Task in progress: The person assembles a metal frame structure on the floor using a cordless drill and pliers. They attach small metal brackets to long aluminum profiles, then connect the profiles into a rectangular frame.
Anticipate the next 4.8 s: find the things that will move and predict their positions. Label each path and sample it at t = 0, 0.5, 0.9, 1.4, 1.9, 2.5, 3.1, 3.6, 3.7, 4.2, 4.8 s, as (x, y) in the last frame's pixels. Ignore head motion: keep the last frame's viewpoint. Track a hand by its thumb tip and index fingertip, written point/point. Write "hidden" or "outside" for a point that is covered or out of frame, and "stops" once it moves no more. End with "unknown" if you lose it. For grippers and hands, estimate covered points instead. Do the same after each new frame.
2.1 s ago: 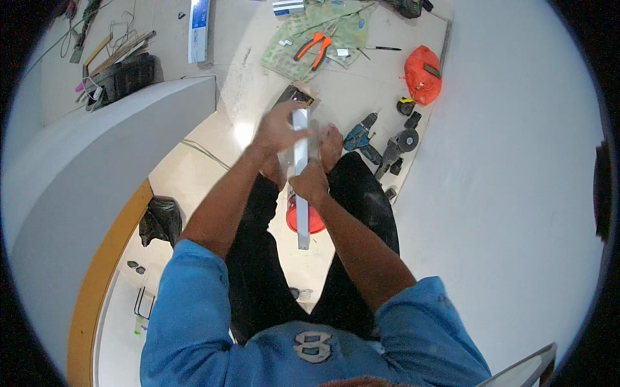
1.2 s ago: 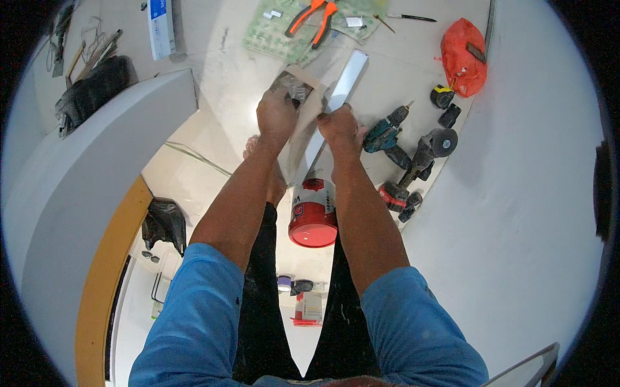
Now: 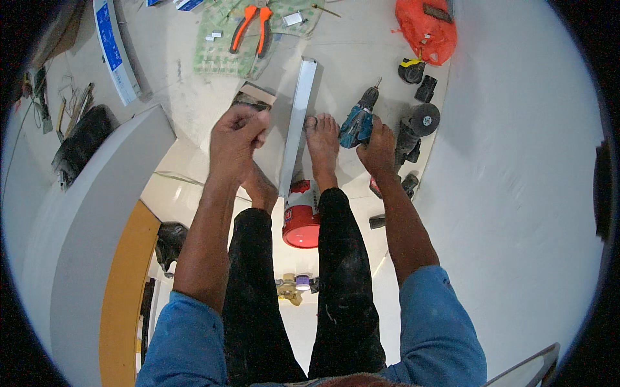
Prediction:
teal cordless drill: (359, 124) (381, 176) (386, 166) (370, 175) (334, 127) (335, 114) (337, 114) (336, 112) (337, 112) (337, 111) (332, 104)
small dark screw: hidden (313, 106) (314, 103) (320, 111) (317, 75) (315, 74) (314, 73) (314, 73) (315, 72) (316, 72) (309, 61)
left hand: (263, 116)/(259, 120) (302, 97)/(308, 101) (303, 91)/(311, 98) (313, 95)/(317, 104) (312, 77)/(324, 79) (308, 73)/(320, 76) (307, 73)/(318, 76) (308, 73)/(319, 76) (307, 73)/(318, 75) (308, 74)/(319, 76) (319, 81)/(306, 62)
right hand: (364, 146)/(375, 116) (352, 204)/(354, 184) (359, 194)/(358, 169) (354, 204)/(361, 167) (321, 150)/(344, 103) (323, 137)/(338, 95) (326, 133)/(340, 95) (326, 131)/(339, 93) (327, 134)/(340, 97) (326, 131)/(338, 94) (322, 127)/(335, 89)

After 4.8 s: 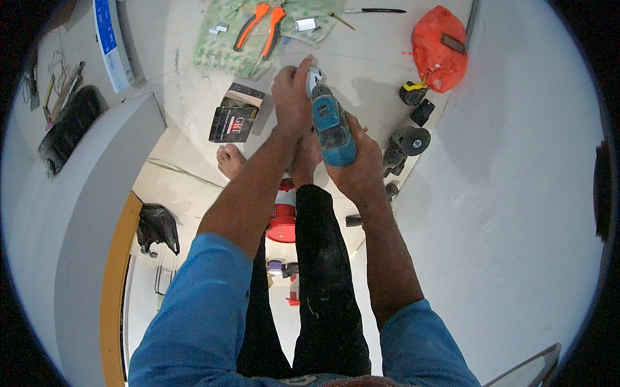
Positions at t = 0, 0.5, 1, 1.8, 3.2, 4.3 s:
left hand: (320, 90)/(310, 68) (325, 88)/(319, 70) stops
right hand: (320, 148)/(338, 111) (310, 158)/(336, 112) (329, 148)/(336, 114) (322, 145)/(337, 111) (324, 143)/(335, 105) (321, 147)/(346, 98)

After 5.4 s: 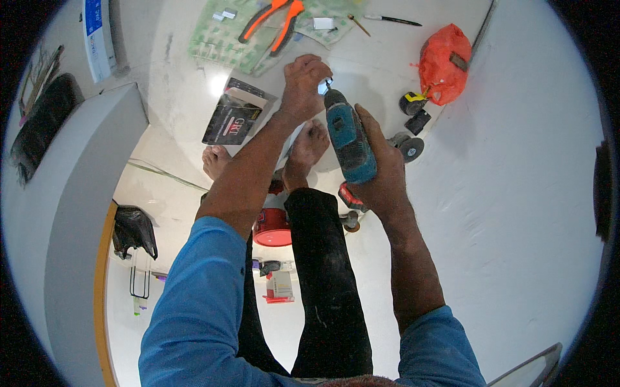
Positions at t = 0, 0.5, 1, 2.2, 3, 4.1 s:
short aluminum profile: (295, 134) (296, 134) (296, 134) (279, 153) (201, 241) (191, 373)
teal cordless drill: (349, 138) (347, 133) (350, 132) (366, 93) (374, 105) (374, 105)
orange-handled pliers: (277, 15) (277, 15) (277, 15) (277, 15) (282, 3) outside
small dark screw: (327, 85) (327, 84) hidden hidden (163, 196) hidden
left hand: (325, 88)/(332, 75) (330, 93)/(333, 76) (328, 92)/(332, 76) (306, 136)/(295, 97) (243, 223)/(167, 171) (211, 358)/outside
right hand: (351, 156)/(361, 105) (350, 154)/(356, 104) (348, 143)/(359, 100) (358, 106)/(382, 76) (254, 16)/(309, 2) (293, 363)/outside

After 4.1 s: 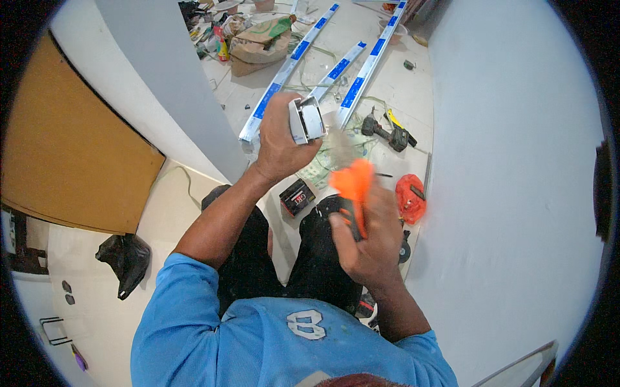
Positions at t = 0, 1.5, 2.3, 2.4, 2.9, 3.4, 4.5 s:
short aluminum profile: (304, 126) (306, 133) (301, 148) (300, 154) (301, 148) (292, 150) (289, 170)
orange-handled pliers: (351, 184) (346, 199) (386, 186) (385, 174) (404, 127) (419, 142) hidden
small dark screw: hidden hidden (316, 123) (315, 119) (324, 133) (314, 118) hidden
left hand: (316, 135)/(302, 104) (314, 142)/(307, 112) (320, 138)/(312, 104) (319, 142)/(316, 108) (322, 149)/(317, 110) (327, 135)/(308, 97) (241, 72)/(327, 107)
right hand: (339, 218)/(378, 167) (340, 226)/(332, 217) (382, 202)/(365, 197) (378, 202)/(386, 172) (389, 172)/(408, 123) (409, 166)/(429, 138) (356, 269)/(361, 274)

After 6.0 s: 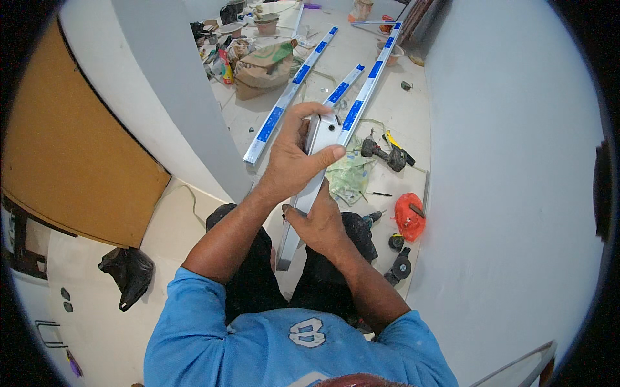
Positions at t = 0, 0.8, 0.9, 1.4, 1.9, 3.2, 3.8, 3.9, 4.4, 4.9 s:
short aluminum profile: (307, 189) (305, 197) (299, 194) (275, 169) (275, 158) (285, 171) (286, 174) (285, 176) (300, 176) (302, 175)
black cardboard screw box: hidden hidden hidden (302, 215) (299, 229) (303, 217) (306, 211) (313, 216) stops
small dark screw: (331, 128) (327, 115) (322, 114) (298, 110) (276, 107) (276, 111) (276, 114) (273, 113) (292, 124) (294, 124)
left hand: (341, 152)/(324, 109) (340, 154)/(322, 109) (319, 127)/(311, 89) (279, 114)/(268, 89) (290, 125)/(276, 99) (292, 130)/(278, 107) (291, 132)/(279, 110) (289, 132)/(277, 109) (305, 145)/(297, 118) (305, 144)/(300, 118)
right hand: (286, 209)/(313, 173) (286, 207)/(313, 170) (290, 199)/(305, 169) (299, 203)/(298, 201) (299, 225)/(301, 225) (293, 222)/(296, 220) (300, 208)/(302, 207) (326, 199)/(329, 199) (387, 213)/(386, 214) (385, 210)/(381, 218)

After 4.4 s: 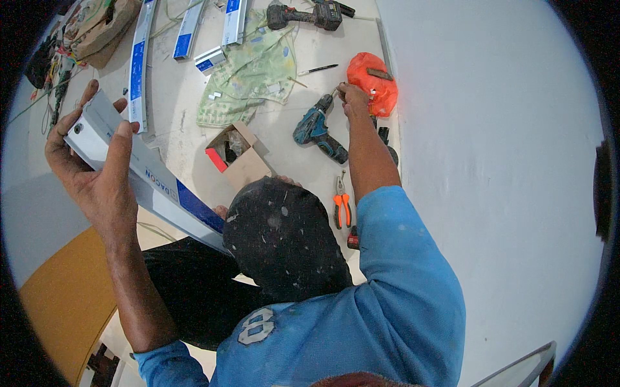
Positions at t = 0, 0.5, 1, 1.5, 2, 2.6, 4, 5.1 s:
short aluminum profile: (150, 181) (152, 174) (152, 175) (154, 172) (213, 150) (280, 190) (284, 188) (289, 183)
teal cordless drill: (315, 127) (315, 127) (315, 127) (315, 127) (311, 128) (329, 152) (284, 129) (263, 124)
small dark screw: (77, 129) (81, 125) (82, 128) (83, 122) (199, 69) (302, 127) hidden hidden
small dark screw: (336, 90) (335, 87) (324, 88) (327, 89) (329, 85) (320, 101) (286, 135) hidden
left hand: (123, 125)/(80, 109) (124, 122)/(83, 104) (126, 123)/(81, 105) (127, 116)/(83, 101) (218, 90)/(200, 61) (304, 146)/(299, 125) (298, 152)/(291, 136) (297, 155)/(285, 138)
right hand: (337, 83)/(338, 85) (334, 77)/(333, 86) (321, 84)/(323, 87) (326, 82)/(327, 85) (315, 145)/(324, 114) (356, 173)/(361, 140) (325, 174)/(324, 147) (319, 164)/(314, 138)

